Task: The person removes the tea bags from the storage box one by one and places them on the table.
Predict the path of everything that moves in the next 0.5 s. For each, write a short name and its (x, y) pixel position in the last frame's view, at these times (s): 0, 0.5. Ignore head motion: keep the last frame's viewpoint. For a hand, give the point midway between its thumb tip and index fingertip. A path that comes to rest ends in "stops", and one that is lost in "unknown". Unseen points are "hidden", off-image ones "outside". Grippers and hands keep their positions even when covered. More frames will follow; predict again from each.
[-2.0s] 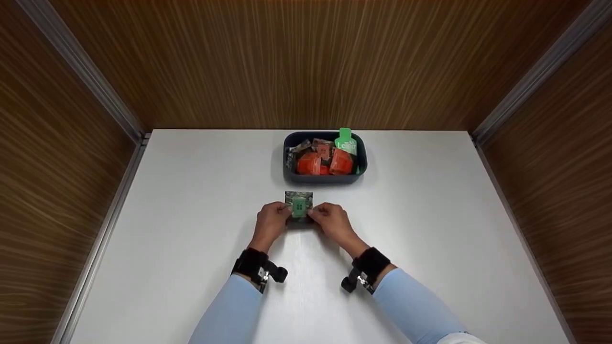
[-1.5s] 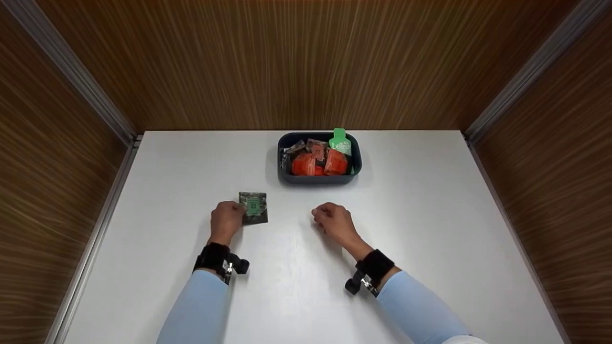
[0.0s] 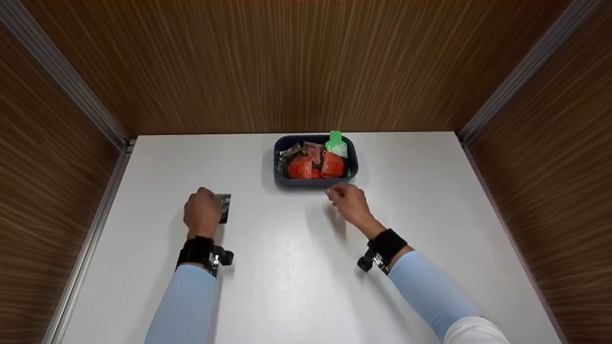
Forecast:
left hand: (220, 195) (298, 175)
right hand: (332, 190) (322, 160)

